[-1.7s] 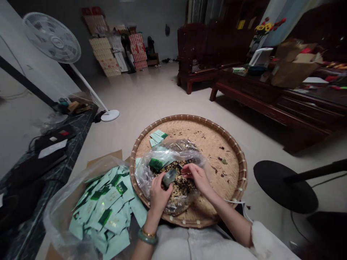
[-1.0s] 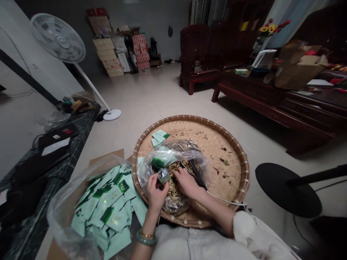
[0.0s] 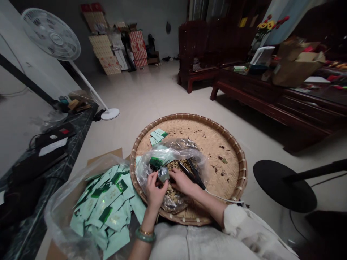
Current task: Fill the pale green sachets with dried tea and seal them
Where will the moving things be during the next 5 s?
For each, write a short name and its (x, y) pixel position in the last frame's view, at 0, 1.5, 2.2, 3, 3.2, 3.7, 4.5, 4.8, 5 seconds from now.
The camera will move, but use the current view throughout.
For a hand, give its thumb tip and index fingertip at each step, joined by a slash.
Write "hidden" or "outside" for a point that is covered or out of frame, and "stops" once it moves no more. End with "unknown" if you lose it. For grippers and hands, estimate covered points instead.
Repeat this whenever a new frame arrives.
pale green sachet: (162, 176) (169, 177) (171, 178) (172, 176) (175, 176) (178, 179) (176, 186) (175, 184) (171, 180)
black handheld heat sealer: (195, 173) (195, 173) (195, 173) (195, 173) (195, 173) (195, 173) (189, 170) (187, 168) (186, 168)
left hand: (165, 179)/(161, 171) (172, 181)/(170, 169) (171, 183)/(169, 170) (173, 185)/(171, 174) (174, 187)/(173, 178) (177, 190)/(176, 183) (181, 179)/(180, 178) (181, 180)/(179, 178) (177, 177)/(176, 176)
right hand: (173, 184)/(167, 177) (178, 177)/(166, 166) (177, 174)/(172, 173) (181, 170)/(181, 173) (184, 169)/(186, 174) (179, 166)/(179, 169) (177, 174)/(178, 175) (181, 169)/(180, 169) (190, 173)/(187, 160)

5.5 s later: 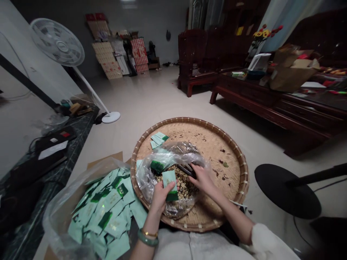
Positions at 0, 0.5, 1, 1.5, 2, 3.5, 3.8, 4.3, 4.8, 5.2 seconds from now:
pale green sachet: (170, 186) (174, 192) (175, 188) (175, 186) (174, 188) (108, 209) hidden hidden hidden hidden
black handheld heat sealer: (187, 170) (180, 177) (182, 173) (182, 173) (182, 173) (189, 166) (190, 164) hidden hidden hidden
left hand: (176, 182)/(175, 181) (183, 187)/(180, 186) (172, 178)/(176, 187) (173, 178)/(175, 186) (172, 179)/(175, 187) (156, 171)/(157, 163) (159, 163)/(159, 164) (158, 164)/(159, 165) (178, 184)/(177, 179) (177, 182)/(177, 181)
right hand: (190, 177)/(188, 164) (184, 183)/(178, 173) (184, 177)/(181, 171) (184, 177)/(181, 173) (184, 176)/(180, 172) (190, 169)/(188, 165) (190, 168)/(191, 164) (187, 162)/(187, 159) (181, 174)/(178, 166) (183, 174)/(178, 167)

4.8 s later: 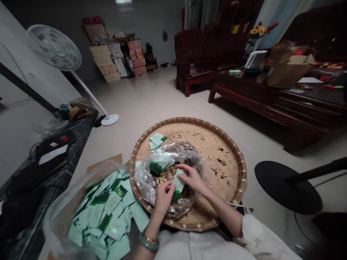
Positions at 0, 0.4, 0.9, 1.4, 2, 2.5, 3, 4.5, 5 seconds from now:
pale green sachet: (178, 183) (175, 184) (173, 182) (175, 183) (175, 186) (159, 184) (155, 183) (156, 183) (169, 180)
left hand: (176, 185)/(175, 180) (174, 183)/(175, 182) (170, 182)/(170, 181) (169, 182)/(171, 178) (173, 191)/(176, 177) (164, 185)/(156, 176) (161, 184)/(154, 177) (161, 185)/(154, 175) (169, 184)/(168, 172)
right hand: (179, 175)/(176, 166) (181, 175)/(176, 168) (178, 178)/(179, 180) (176, 184)/(173, 183) (175, 181)/(176, 190) (183, 182)/(175, 169) (176, 183)/(166, 173) (174, 185)/(168, 181) (178, 175)/(172, 170)

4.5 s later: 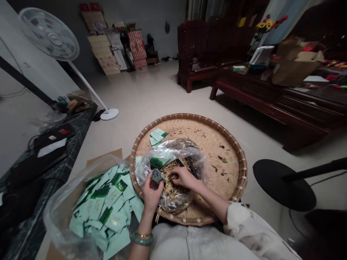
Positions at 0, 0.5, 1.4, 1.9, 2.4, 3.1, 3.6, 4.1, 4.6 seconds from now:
pale green sachet: (156, 178) (170, 176) (169, 179) (170, 179) (170, 178) (173, 175) (176, 178) (176, 181) (176, 182)
left hand: (161, 180)/(154, 171) (170, 180)/(169, 168) (171, 181)/(169, 169) (171, 181)/(169, 168) (171, 181)/(169, 169) (174, 184)/(170, 169) (177, 190)/(177, 184) (179, 189)/(180, 182) (177, 179)/(179, 180)
right hand: (174, 181)/(169, 177) (179, 171)/(173, 166) (176, 177)/(167, 175) (177, 178)/(170, 174) (178, 180)/(174, 178) (180, 173)/(178, 175) (179, 181)/(181, 178) (181, 179)/(182, 180) (182, 177)/(181, 177)

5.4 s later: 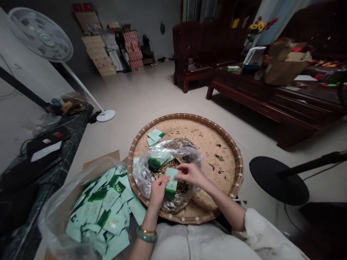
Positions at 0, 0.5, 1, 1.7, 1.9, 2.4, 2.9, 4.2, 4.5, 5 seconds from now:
pale green sachet: (171, 183) (172, 186) (173, 186) (170, 185) (173, 187) (170, 182) (171, 188) (165, 182) (168, 184) (150, 176)
black handheld heat sealer: (183, 162) (183, 162) (183, 162) (185, 167) (182, 174) (183, 169) (179, 172) (184, 164) (184, 165) (191, 177)
left hand: (169, 176)/(172, 180) (173, 177)/(174, 180) (177, 179)/(177, 180) (173, 178)/(172, 178) (177, 180)/(175, 179) (169, 176)/(170, 176) (170, 177)/(172, 179) (165, 175)/(167, 176) (168, 177)/(169, 179) (146, 179)/(150, 176)
right hand: (175, 175)/(175, 170) (175, 175)/(175, 168) (177, 172)/(177, 173) (189, 174)/(185, 164) (189, 181)/(183, 171) (188, 176)/(184, 170) (184, 178)/(180, 171) (188, 170)/(185, 165) (186, 166)/(183, 160) (180, 164)/(177, 171)

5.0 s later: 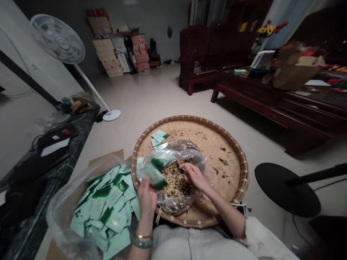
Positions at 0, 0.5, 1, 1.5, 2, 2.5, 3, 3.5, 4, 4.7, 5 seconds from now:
pale green sachet: hidden hidden hidden hidden hidden (166, 163) (170, 171) (171, 176) (170, 177) (170, 173) (172, 179)
left hand: (150, 178)/(154, 176) (159, 161)/(160, 162) (162, 167)/(164, 168) (159, 164)/(159, 162) (158, 165)/(158, 163) (161, 167)/(163, 168) (167, 173)/(166, 174) (169, 175)/(168, 169) (166, 174)/(166, 172) (168, 173)/(168, 173) (172, 177)/(171, 177)
right hand: (184, 165)/(180, 172) (182, 163)/(179, 154) (181, 159)/(176, 156) (180, 156)/(177, 148) (177, 160)/(175, 153) (176, 163)/(173, 156) (177, 164)/(174, 159) (178, 169)/(174, 161) (178, 171)/(174, 162) (179, 171)/(176, 162) (180, 175)/(176, 165)

